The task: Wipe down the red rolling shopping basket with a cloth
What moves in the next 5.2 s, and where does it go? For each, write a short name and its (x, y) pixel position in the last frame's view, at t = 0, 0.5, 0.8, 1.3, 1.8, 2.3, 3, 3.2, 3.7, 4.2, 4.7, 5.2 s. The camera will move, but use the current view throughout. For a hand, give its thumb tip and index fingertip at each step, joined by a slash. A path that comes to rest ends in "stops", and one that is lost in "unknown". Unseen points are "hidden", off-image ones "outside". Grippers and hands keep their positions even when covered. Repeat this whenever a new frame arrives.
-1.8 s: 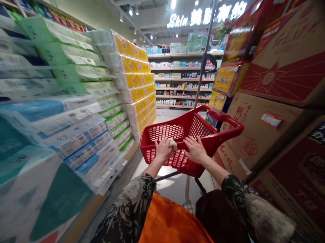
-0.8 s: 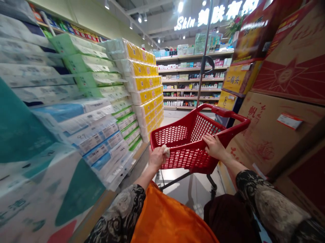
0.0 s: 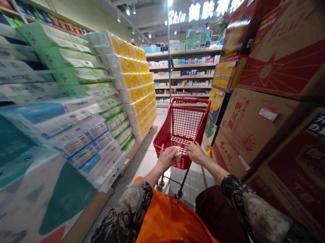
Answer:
red rolling shopping basket: (183, 135) (179, 135) (178, 134) (178, 131) (178, 135) (178, 135) (181, 135) (183, 135) (184, 134) stops
small white cloth: (178, 155) (167, 149) (164, 150) (172, 144) (178, 150) (171, 151) (192, 152) (181, 151) (194, 151) (191, 152) (182, 150) (183, 150)
left hand: (174, 156)/(177, 149) (164, 150)/(167, 145) (162, 152)/(165, 145) (167, 142)/(174, 142) (156, 155)/(159, 145) (157, 158)/(161, 148) (163, 158)/(166, 148) (166, 158)/(168, 148) (167, 157)/(169, 148) (168, 160)/(169, 147) (168, 160)/(168, 148) (171, 159)/(172, 147)
right hand: (189, 151)/(183, 149) (189, 154)/(185, 150) (193, 156)/(189, 148) (171, 150)/(171, 139) (181, 156)/(176, 150) (175, 157)/(170, 152) (193, 156)/(189, 150) (184, 157)/(180, 151) (196, 158)/(190, 152) (194, 159)/(188, 153) (184, 157)/(180, 153) (184, 156)/(180, 151)

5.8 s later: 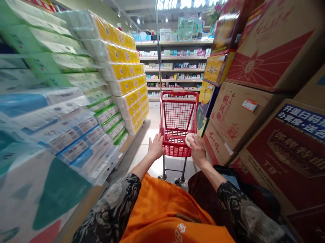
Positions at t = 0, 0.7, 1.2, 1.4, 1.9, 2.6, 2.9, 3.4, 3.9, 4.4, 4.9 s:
small white cloth: (189, 140) (183, 140) (164, 150) (163, 151) (170, 147) (180, 151) (182, 151) (175, 150) (165, 146) (180, 150) (184, 140)
left hand: (164, 146)/(165, 137) (156, 148)/(160, 137) (155, 154)/(156, 145) (160, 147)/(164, 146) (161, 157)/(159, 149) (164, 165)/(168, 152) (171, 164)/(174, 152) (165, 160)/(168, 148) (158, 160)/(159, 149) (165, 160)/(167, 149) (166, 142)/(167, 137)
right hand: (189, 143)/(185, 138) (185, 145)/(180, 141) (165, 156)/(160, 153) (166, 155)/(161, 149) (169, 155)/(165, 152) (180, 158)/(176, 155) (182, 156)/(178, 152) (175, 156)/(172, 153) (165, 153)/(163, 147) (178, 158)/(174, 152) (183, 144)/(181, 137)

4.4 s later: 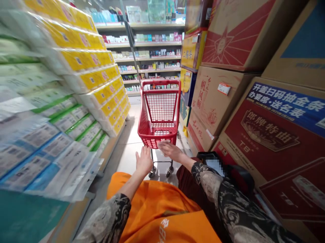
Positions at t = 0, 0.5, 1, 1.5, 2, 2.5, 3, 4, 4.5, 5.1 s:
red rolling shopping basket: (159, 117) (159, 119) (156, 121) (154, 121) (150, 121) (150, 122) (150, 121) (148, 123) (149, 124) (153, 126)
small white cloth: (162, 145) (165, 134) (164, 135) (178, 128) (174, 129) (171, 133) (178, 130) (164, 128) (159, 127) (152, 127)
left hand: (148, 159)/(149, 147) (146, 140)/(147, 134) (146, 142)/(146, 142) (154, 145)/(156, 137) (159, 148)/(159, 136) (158, 139)/(160, 129) (149, 134)/(152, 123) (139, 134)/(141, 123) (133, 132)/(136, 122) (146, 129)/(149, 124)
right hand: (162, 154)/(157, 148) (165, 138)/(162, 132) (168, 139)/(163, 136) (182, 132)/(176, 128) (175, 134)/(170, 130) (174, 137)/(168, 133) (182, 134)/(178, 128) (166, 129)/(163, 124) (164, 129)/(159, 123) (165, 137)/(163, 128)

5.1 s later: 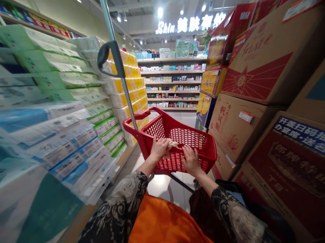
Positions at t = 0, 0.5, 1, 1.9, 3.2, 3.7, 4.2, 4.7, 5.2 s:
red rolling shopping basket: (173, 142) (173, 142) (172, 142) (173, 142) (165, 142) (165, 141) (166, 146) (159, 149) (168, 144)
small white cloth: (172, 144) (170, 143) (166, 140) (176, 148) (202, 150) (183, 148) (146, 137) (111, 91) (124, 118)
left hand: (167, 144)/(169, 140) (166, 145)/(168, 139) (163, 143)/(166, 137) (174, 144)/(177, 136) (151, 138)/(151, 135) (156, 145)/(157, 138) (146, 129)/(150, 131) (113, 120)/(119, 116) (126, 143)/(121, 132)
right hand: (183, 156)/(182, 146) (186, 156)/(183, 148) (192, 155)/(191, 145) (175, 149)/(179, 138) (202, 153)/(198, 146) (183, 149)/(180, 144) (147, 140)/(146, 131) (116, 99)/(108, 95) (127, 123)/(121, 122)

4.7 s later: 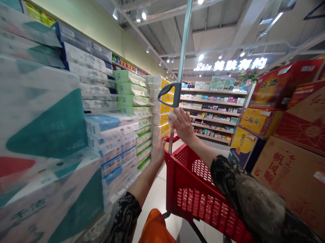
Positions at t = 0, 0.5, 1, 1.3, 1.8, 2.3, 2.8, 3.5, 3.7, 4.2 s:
small white cloth: (173, 117) (171, 139) (163, 164) (168, 168) (181, 179) (195, 192) (212, 208) (234, 221) (244, 214) (219, 191)
left hand: (165, 140)/(167, 136) (164, 162)/(162, 150) (161, 180)/(160, 167) (162, 184)/(162, 170) (170, 189)/(171, 174) (185, 203)/(186, 186) (202, 222)/(204, 201) (224, 237)/(229, 218) (224, 232)/(229, 213) (207, 218)/(210, 199)
right hand: (174, 124)/(170, 120) (172, 144)/(167, 142) (165, 173)/(162, 170) (169, 177)/(165, 174) (182, 188)/(176, 184) (191, 199)/(187, 193) (210, 217)/(204, 207) (236, 234)/(228, 220) (246, 231)/(236, 216) (220, 208)/(212, 199)

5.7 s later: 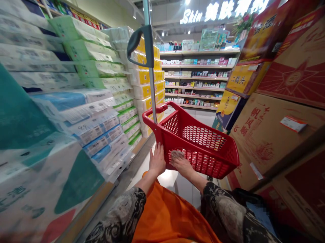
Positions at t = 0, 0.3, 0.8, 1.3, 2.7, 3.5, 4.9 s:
red rolling shopping basket: (188, 142) (188, 142) (188, 142) (188, 142) (191, 142) (196, 141) (199, 135)
small white cloth: (175, 155) (166, 134) (158, 128) (164, 130) (202, 141) (179, 79) (191, 134)
left hand: (163, 158)/(162, 145) (158, 154)/(157, 141) (155, 154)/(152, 140) (158, 148)/(156, 135) (161, 135)/(161, 125) (167, 136)/(167, 121) (183, 140)/(182, 128)
right hand: (172, 161)/(169, 159) (164, 144)/(161, 141) (156, 139)/(152, 135) (164, 138)/(160, 134) (203, 144)/(198, 139) (179, 95)/(171, 85) (195, 136)/(195, 127)

